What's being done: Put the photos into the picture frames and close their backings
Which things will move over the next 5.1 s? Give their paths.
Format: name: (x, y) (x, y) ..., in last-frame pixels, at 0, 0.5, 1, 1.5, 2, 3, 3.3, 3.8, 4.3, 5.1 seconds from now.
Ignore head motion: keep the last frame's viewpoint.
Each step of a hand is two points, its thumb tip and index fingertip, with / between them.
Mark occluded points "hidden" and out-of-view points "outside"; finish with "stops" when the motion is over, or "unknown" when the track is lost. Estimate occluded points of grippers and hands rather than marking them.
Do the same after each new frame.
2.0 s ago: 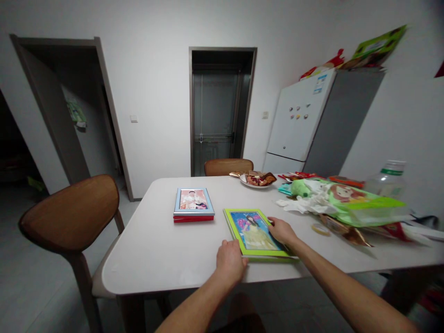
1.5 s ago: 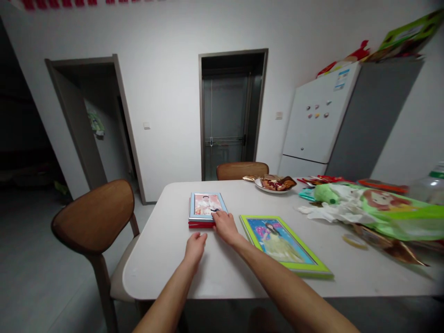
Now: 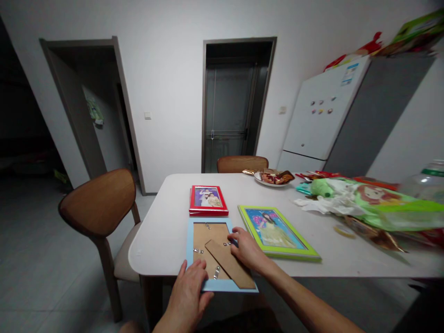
light blue picture frame: (216, 253) (215, 252) (211, 251) (211, 250) (211, 250) (218, 256) (218, 256) (218, 249) (220, 245) (223, 250)
brown backing board with stand: (216, 252) (213, 251) (209, 250) (208, 243) (208, 245) (208, 241) (181, 239) (168, 251) (160, 256) (160, 256)
pink portrait photo with cream back: hidden hidden hidden hidden hidden hidden (217, 247) (217, 247) (219, 242) (188, 245)
left hand: (206, 295)/(209, 275) (204, 291)/(208, 264) (203, 291)/(208, 264) (203, 291)/(209, 265) (202, 290)/(208, 263) (201, 263)/(198, 242) (170, 245)/(167, 235) (154, 255)/(154, 243) (221, 273)/(217, 249) (170, 256)/(170, 243)
right hand: (234, 245)/(228, 239) (226, 236)/(223, 234) (205, 227)/(207, 228) (195, 251)/(194, 248) (214, 268)/(203, 261) (217, 248)/(214, 237) (221, 237)/(219, 226) (236, 242)/(236, 230) (238, 237)/(238, 218) (242, 241)/(239, 234)

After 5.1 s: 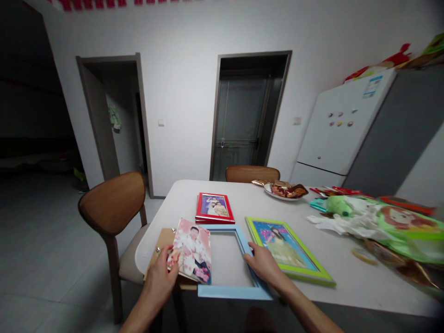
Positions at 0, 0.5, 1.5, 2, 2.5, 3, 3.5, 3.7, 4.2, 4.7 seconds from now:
light blue picture frame: (228, 260) (224, 264) stops
brown backing board with stand: (164, 255) (164, 255) (164, 255) (164, 255) (164, 255) (167, 256) (197, 261) (220, 266) (221, 262) (221, 262)
pink portrait photo with cream back: (193, 251) (197, 257) (231, 256) (222, 257) (219, 260) (221, 258) (221, 258) hidden hidden hidden
left hand: (175, 260)/(175, 247) (193, 287)/(196, 264) (217, 285)/(215, 261) (220, 308)/(219, 274) (219, 313)/(219, 283) (151, 280)/(157, 259) (196, 284)/(198, 261) (218, 288)/(218, 270) (221, 293)/(219, 282) (221, 303)/(218, 285)
right hand: (247, 253)/(244, 245) (218, 256)/(216, 241) (241, 247)/(232, 235) (235, 246)/(229, 237) (228, 252)/(231, 243) (166, 283)/(171, 260) (222, 285)/(212, 260) (241, 290)/(232, 269) (236, 277)/(231, 264) (237, 254)/(238, 258)

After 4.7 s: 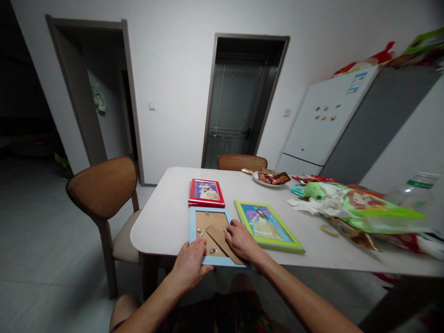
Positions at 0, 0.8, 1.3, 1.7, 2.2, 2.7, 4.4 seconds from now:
light blue picture frame: (214, 235) (212, 235) (209, 236) (208, 240) (212, 244) (211, 237) (287, 204)
brown backing board with stand: (214, 234) (214, 234) (211, 232) (210, 241) (214, 244) (209, 235) hidden
left hand: (211, 269)/(209, 255) (210, 270)/(209, 253) (209, 272)/(208, 257) (209, 280)/(209, 256) (212, 284)/(214, 260) (200, 273)/(208, 254) (248, 220)/(241, 208)
right hand: (226, 230)/(227, 235) (216, 254)/(209, 249) (201, 242)/(199, 241) (207, 219)/(207, 221) (209, 213)/(211, 213) (217, 248)/(211, 244) unknown

